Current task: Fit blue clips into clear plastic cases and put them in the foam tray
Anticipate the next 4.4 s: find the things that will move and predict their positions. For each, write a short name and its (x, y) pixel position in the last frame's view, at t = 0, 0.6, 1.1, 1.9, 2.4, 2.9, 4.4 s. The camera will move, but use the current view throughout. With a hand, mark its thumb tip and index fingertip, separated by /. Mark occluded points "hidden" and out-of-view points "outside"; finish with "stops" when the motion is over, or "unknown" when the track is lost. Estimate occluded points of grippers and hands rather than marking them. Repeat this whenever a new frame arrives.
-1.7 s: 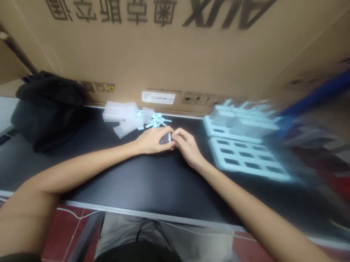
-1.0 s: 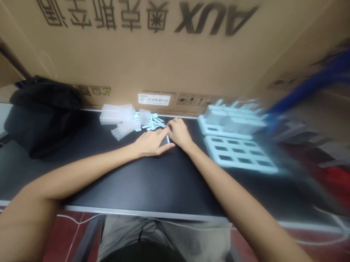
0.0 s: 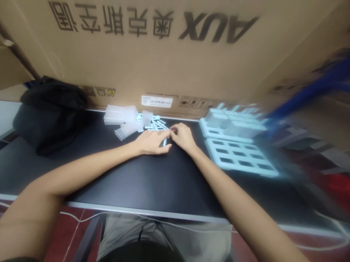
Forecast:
clear plastic case: (161, 144) (156, 140) (154, 136) (152, 145) (153, 145) (151, 143) hidden
blue slotted lid: (165, 143) (161, 138) (157, 132) (155, 138) (156, 138) (154, 135) hidden
blue clip stick: hidden hidden (176, 119) (169, 129) (161, 133) (158, 129) hidden
left hand: (168, 145)/(167, 138) (164, 142)/(169, 138) (160, 137)/(161, 136) (161, 130)/(160, 138) (160, 132)/(164, 137) unknown
right hand: (170, 131)/(169, 131) (169, 132)/(167, 132) (173, 127)/(171, 127) (163, 134)/(160, 135) (158, 139)/(164, 124) (146, 141)/(153, 122) unknown

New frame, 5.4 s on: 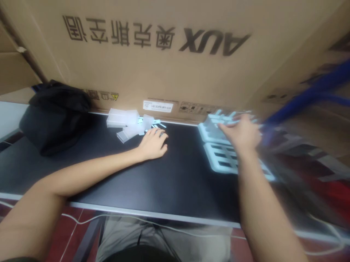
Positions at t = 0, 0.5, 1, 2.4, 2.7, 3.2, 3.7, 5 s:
clear plastic case: (148, 122) (148, 122) (148, 122) (151, 120) (151, 120) (165, 125) (177, 144) (169, 140)
blue slotted lid: hidden hidden hidden (167, 141) (167, 141) (168, 139) hidden (174, 138)
left hand: (166, 145)/(167, 139) (168, 146)/(169, 145) (169, 140)/(165, 132) (153, 129)/(151, 124) (150, 130)/(153, 125) (156, 132)/(166, 129) (169, 151)/(187, 147) (167, 148)/(170, 129)
right hand: (219, 124)/(231, 120) (184, 130)/(182, 124) (169, 142)/(167, 139) (178, 141)/(178, 141) (182, 136)/(177, 133) (173, 143)/(172, 140) (176, 141)/(173, 140) (175, 140)/(177, 151)

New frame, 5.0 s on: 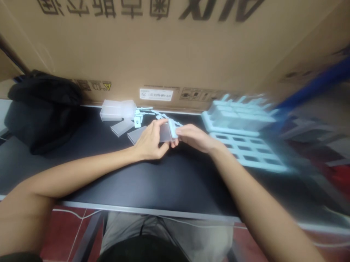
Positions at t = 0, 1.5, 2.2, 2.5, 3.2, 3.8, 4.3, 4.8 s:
clear plastic case: (165, 132) (169, 152) (167, 155) (166, 150) (166, 133) (170, 137) stops
blue slotted lid: (173, 130) (175, 150) (173, 154) (172, 149) (174, 130) stops
blue clip stick: hidden hidden (171, 128) (183, 121) (191, 114) (188, 117) (183, 122) (177, 124)
left hand: (166, 141)/(168, 120) (179, 165)/(176, 146) (175, 162)/(176, 148) (175, 157)/(176, 143) (176, 145)/(174, 117) (170, 142)/(173, 126) (170, 143)/(174, 128) (172, 143)/(169, 125)
right hand: (173, 132)/(176, 144) (174, 130)/(173, 128) (173, 131)/(175, 131) (180, 119)/(184, 121) (195, 107)/(194, 111) (189, 113)/(187, 116) (183, 120)/(181, 123) (166, 135)/(170, 122)

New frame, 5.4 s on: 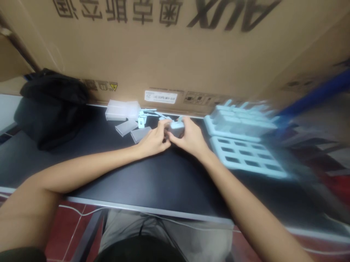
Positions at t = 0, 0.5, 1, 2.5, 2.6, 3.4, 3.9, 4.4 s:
clear plastic case: (175, 132) (269, 132) (265, 143) (272, 139) (266, 136) stops
blue slotted lid: (177, 125) (280, 123) (279, 134) hidden hidden (276, 132) stops
blue clip stick: (180, 119) (298, 117) (294, 128) hidden hidden (286, 127) stops
clear plastic case: (141, 135) (141, 135) (141, 135) (141, 135) (141, 135) (171, 140) (165, 133) (166, 149)
left hand: (167, 141)/(171, 122) (167, 146)/(168, 148) (178, 152)/(168, 152) (178, 157)/(174, 155) (177, 156)/(173, 153) (165, 150)/(174, 139) (170, 146)/(170, 126) (169, 157)/(175, 146)
right hand: (168, 134)/(175, 124) (257, 129)/(276, 118) (259, 136)/(279, 129) (262, 131)/(307, 119) (247, 125)/(267, 112) (189, 128)/(190, 129) (186, 133)/(184, 132) (168, 129)/(168, 127)

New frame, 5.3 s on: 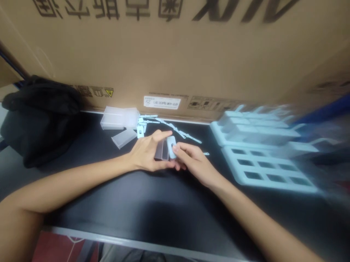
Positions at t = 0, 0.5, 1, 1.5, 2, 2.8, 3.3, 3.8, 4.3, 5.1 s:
clear plastic case: (162, 150) (163, 161) (165, 161) (165, 160) (173, 160) (173, 158) (206, 140) (246, 149) (272, 155) (271, 153)
blue slotted lid: (172, 147) (170, 161) (172, 159) (173, 160) (181, 159) (177, 152) (218, 131) (256, 140) (282, 146) (285, 146)
blue clip stick: (206, 154) (198, 154) (194, 154) (190, 141) (202, 147) (179, 145) (222, 127) hidden hidden hidden
left hand: (173, 170)/(171, 134) (175, 175)/(175, 154) (176, 177)/(174, 157) (173, 173)/(180, 153) (169, 165)/(184, 148) (167, 161)/(175, 148) (171, 160)/(174, 154) (159, 182)/(154, 179) (164, 191)/(155, 186) (150, 144)/(143, 144)
right hand: (170, 148)/(174, 162) (184, 146)/(189, 156) (204, 155)/(199, 153) (187, 147)/(194, 146) (189, 149)/(198, 138) (169, 153)/(181, 136) (204, 141)/(216, 122) unknown

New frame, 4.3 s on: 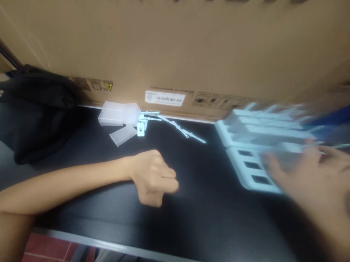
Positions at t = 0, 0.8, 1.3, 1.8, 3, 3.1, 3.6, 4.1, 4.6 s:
clear plastic case: (282, 157) (284, 156) (288, 152) stops
blue slotted lid: (294, 148) (301, 148) stops
clear plastic case: (130, 114) (130, 114) (134, 111) (176, 155) (170, 189) (172, 184) (170, 154) (166, 150) (163, 157)
blue slotted lid: hidden hidden hidden hidden (166, 136) (175, 140) (190, 134) (176, 147) (169, 155)
left hand: (163, 194)/(154, 188) (150, 142)/(142, 142) (142, 119)/(134, 106) (164, 156)/(184, 145) (174, 206)/(181, 185) (177, 202)/(183, 179) (175, 167)/(179, 148) (177, 176)/(176, 129) (177, 169)/(177, 150)
right hand: (254, 147)/(304, 133) (261, 144)/(316, 127) (185, 141)/(183, 133) (194, 141)/(190, 141) (164, 144)/(164, 139) (173, 145)/(174, 146) (194, 141)/(195, 133) (181, 151)/(190, 152) (175, 152)/(180, 161)

